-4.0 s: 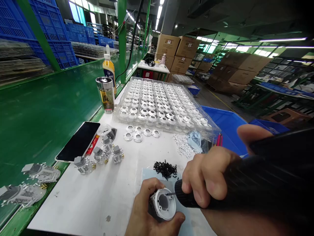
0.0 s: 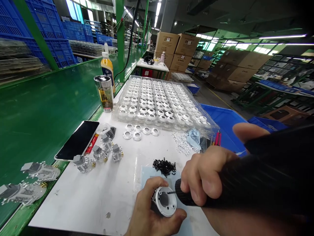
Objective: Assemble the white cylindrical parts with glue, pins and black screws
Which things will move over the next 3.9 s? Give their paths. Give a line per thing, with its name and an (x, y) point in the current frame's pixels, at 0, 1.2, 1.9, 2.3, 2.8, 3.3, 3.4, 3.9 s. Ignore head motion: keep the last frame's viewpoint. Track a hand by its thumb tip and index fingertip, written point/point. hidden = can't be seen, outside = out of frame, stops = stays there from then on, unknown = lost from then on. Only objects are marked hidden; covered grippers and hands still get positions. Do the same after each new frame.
white cylindrical housing: (164, 201) (164, 201) (164, 196) (161, 192) stops
black electric screwdriver: (245, 178) (242, 177) (226, 154) (218, 152) (218, 149) (217, 150) (211, 152) (215, 151)
left hand: (182, 213)/(166, 189) (182, 207)/(169, 188) (172, 199)/(170, 196) (170, 188)/(167, 190) (172, 186)/(168, 188) stops

